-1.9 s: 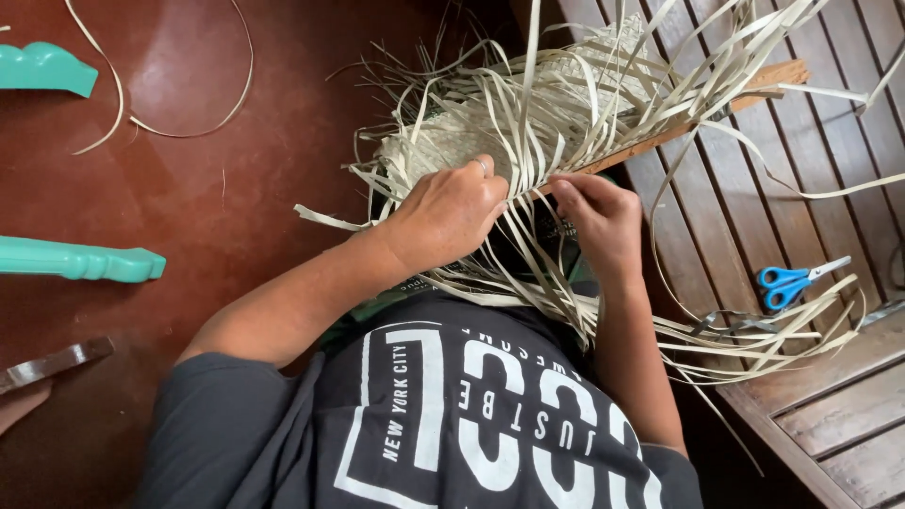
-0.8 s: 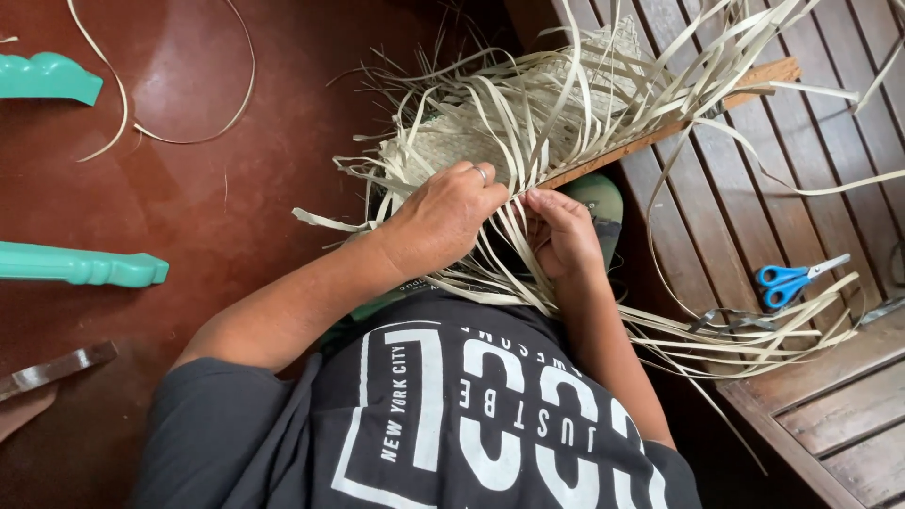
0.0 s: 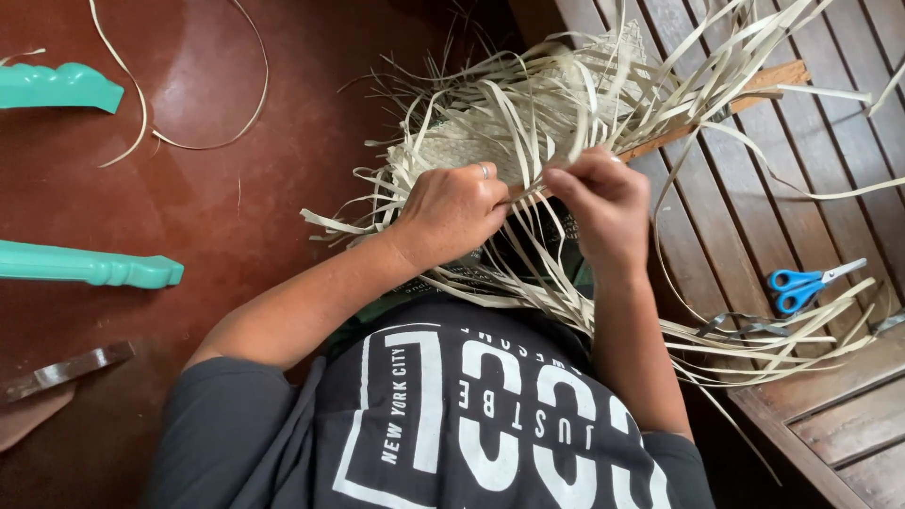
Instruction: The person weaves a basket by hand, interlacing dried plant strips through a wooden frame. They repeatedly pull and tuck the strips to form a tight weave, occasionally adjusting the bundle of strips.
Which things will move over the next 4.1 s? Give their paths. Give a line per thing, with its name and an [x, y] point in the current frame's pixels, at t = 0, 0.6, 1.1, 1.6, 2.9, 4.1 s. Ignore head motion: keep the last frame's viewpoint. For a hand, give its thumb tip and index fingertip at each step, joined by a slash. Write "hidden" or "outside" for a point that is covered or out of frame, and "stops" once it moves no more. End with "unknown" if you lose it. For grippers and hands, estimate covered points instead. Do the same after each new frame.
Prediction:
partly woven straw basket on a wooden frame: [534, 130] [533, 128] [537, 131] [559, 129] [541, 133] [554, 124]
left hand: [503, 203]/[489, 209] [514, 206]/[496, 211] [519, 203]/[502, 212] [522, 206]/[516, 205] [516, 198]/[508, 194] [521, 193]/[519, 190]
right hand: [538, 175]/[548, 179] [519, 201]/[531, 208] [659, 38]/[662, 33] [533, 192]/[540, 181] [509, 237]/[515, 243] [528, 224]/[537, 210]

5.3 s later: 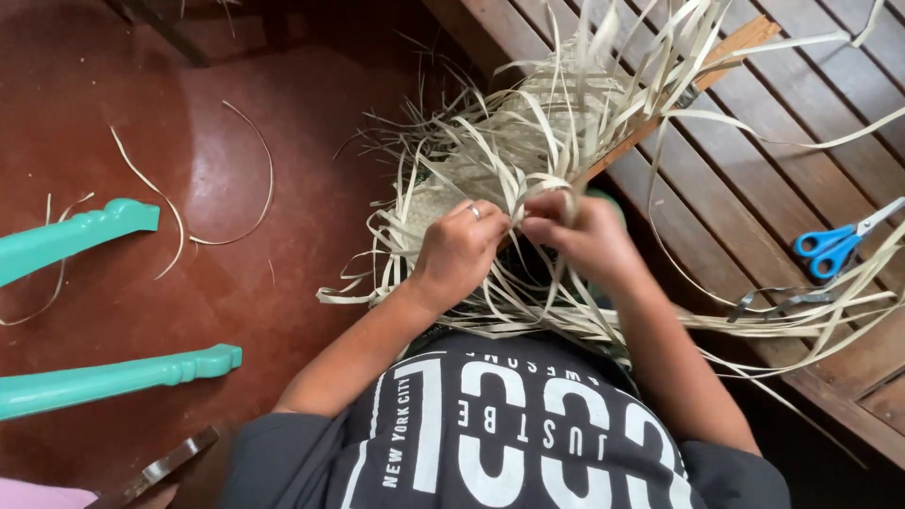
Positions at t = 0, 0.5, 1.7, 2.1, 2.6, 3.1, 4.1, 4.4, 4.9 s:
partly woven straw basket on a wooden frame: [512, 153] [515, 158] [524, 153] [524, 155] [522, 155] [531, 153] stops
left hand: [506, 223]/[503, 230] [507, 227]/[495, 232] [507, 228]/[510, 225] [513, 227]/[503, 232] [510, 218]/[507, 218] [517, 217]/[497, 222] [532, 220]/[516, 232] [520, 211]/[515, 217] [524, 180]/[521, 191]
right hand: [526, 223]/[529, 212] [524, 275]/[524, 259] [520, 221]/[527, 214] [526, 278]/[530, 261] [531, 240]/[536, 237] [559, 226]/[565, 213] [582, 238]/[589, 211] [671, 238]/[762, 182] [571, 270]/[564, 271]

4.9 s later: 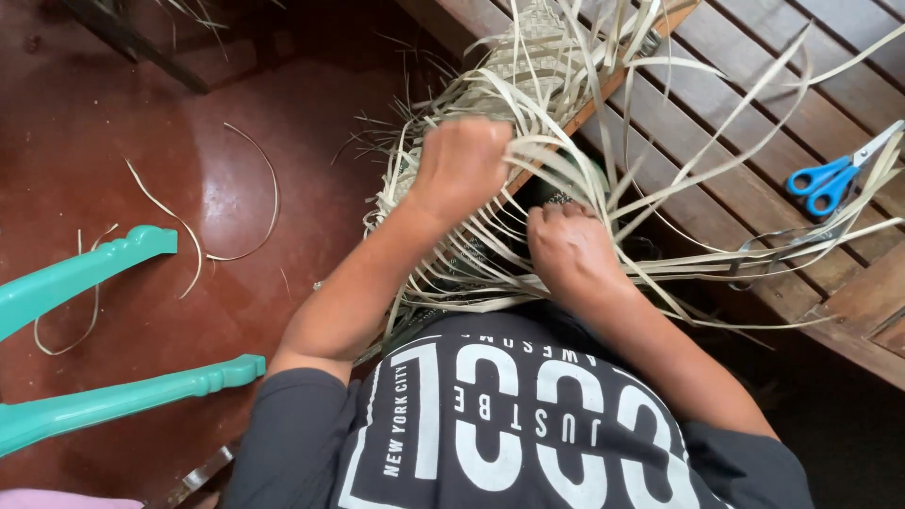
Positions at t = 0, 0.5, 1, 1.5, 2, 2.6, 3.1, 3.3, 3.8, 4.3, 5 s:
partly woven straw basket on a wooden frame: [498, 120] [491, 146] [464, 149] [466, 147] [464, 148] [465, 152] [459, 151] [462, 147] [458, 150] [471, 144] [459, 146]
right hand: [552, 234]/[545, 236] [684, 382]/[681, 388] [503, 201]/[498, 159] [498, 203]/[486, 135] [493, 195]/[490, 131] [507, 150]/[507, 98] [480, 212]/[469, 210] [477, 199]/[459, 191] [460, 51]/[444, 38] [475, 193]/[489, 192] [483, 84]/[486, 89]

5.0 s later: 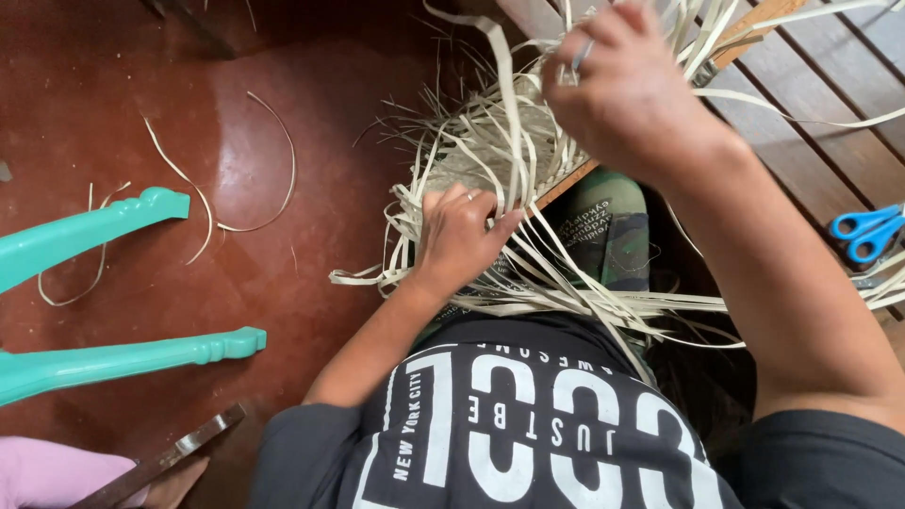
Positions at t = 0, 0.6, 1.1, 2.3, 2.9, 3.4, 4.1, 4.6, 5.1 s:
partly woven straw basket on a wooden frame: [509, 148] [514, 146] [520, 148] [532, 141] [535, 138] [519, 148] [527, 143] [496, 162] [507, 154]
left hand: [520, 215]/[492, 230] [512, 209]/[496, 213] [523, 206]/[505, 217] [510, 206]/[513, 154] [490, 230]/[498, 203] [535, 204]/[521, 215] [489, 195]/[484, 199] [201, 155]/[202, 171] [496, 216]/[511, 206]
right hand: [546, 89]/[548, 94] [524, 202]/[531, 198] unknown

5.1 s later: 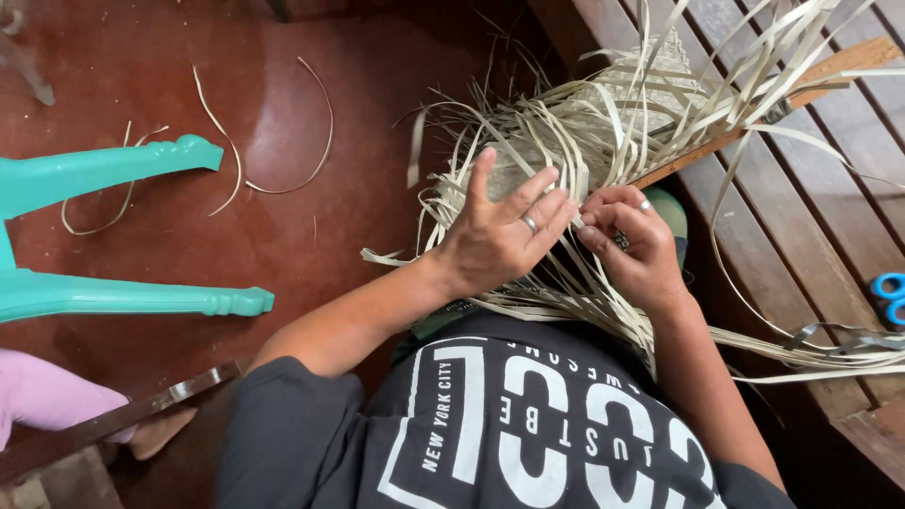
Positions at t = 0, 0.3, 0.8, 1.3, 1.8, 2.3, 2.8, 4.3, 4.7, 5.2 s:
partly woven straw basket on a wooden frame: [571, 156] [571, 159] [575, 167] [588, 156] [591, 149] [591, 153] stops
left hand: [550, 215]/[569, 207] [555, 219]/[563, 216] [354, 78]/[365, 78] [579, 215]/[573, 214] [579, 209]/[566, 215] [555, 209]/[533, 208] [530, 212]/[528, 206] [548, 213]/[542, 220] [540, 207]/[527, 206] [541, 220]/[536, 227]
right hand: [580, 228]/[585, 222] [567, 237]/[573, 234] [562, 248]/[568, 249] [609, 203]/[606, 189] [606, 167]/[603, 168] [586, 226]/[571, 237] [592, 233]/[590, 230] [608, 183]/[642, 139] [588, 236]/[585, 232] [593, 209]/[595, 228]

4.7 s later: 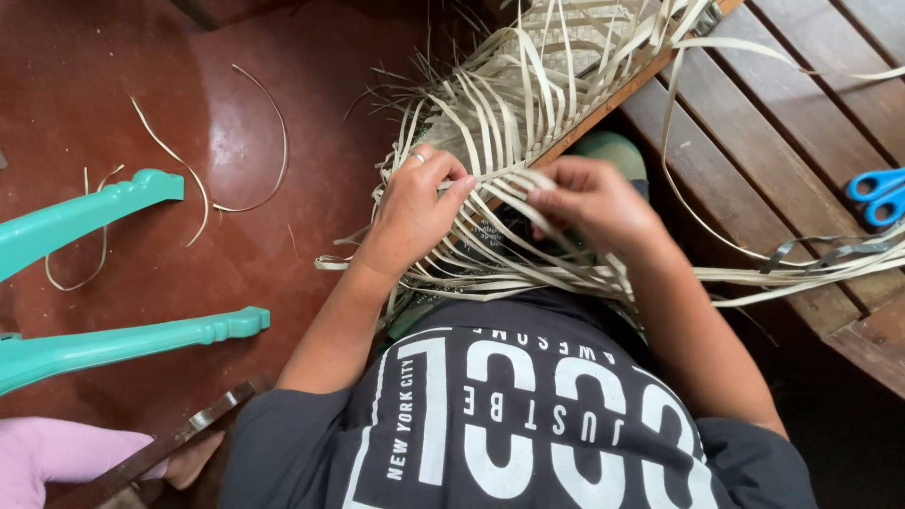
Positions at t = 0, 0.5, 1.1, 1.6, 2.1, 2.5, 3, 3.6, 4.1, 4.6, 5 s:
partly woven straw basket on a wooden frame: [509, 116] [511, 118] [495, 122] [490, 122] [492, 117] [476, 129] [490, 123] [505, 120] stops
left hand: [474, 180]/[462, 183] [477, 194]/[476, 203] [480, 202]/[478, 200] [484, 203]/[476, 208] [488, 203]/[473, 216] [481, 198]/[481, 211] [486, 204]/[487, 206] [480, 203]/[484, 202] [487, 196]/[486, 200] [489, 193]/[481, 193] [488, 193]/[484, 192]
right hand: [527, 202]/[526, 198] [529, 172]/[539, 190] [483, 158]/[494, 153] [490, 174]/[493, 163] [500, 159]/[489, 163] [553, 8]/outside [496, 209]/[518, 207] [501, 235]/[504, 229] [502, 238]/[506, 229] [565, 182]/[565, 161] [487, 172]/[502, 163]

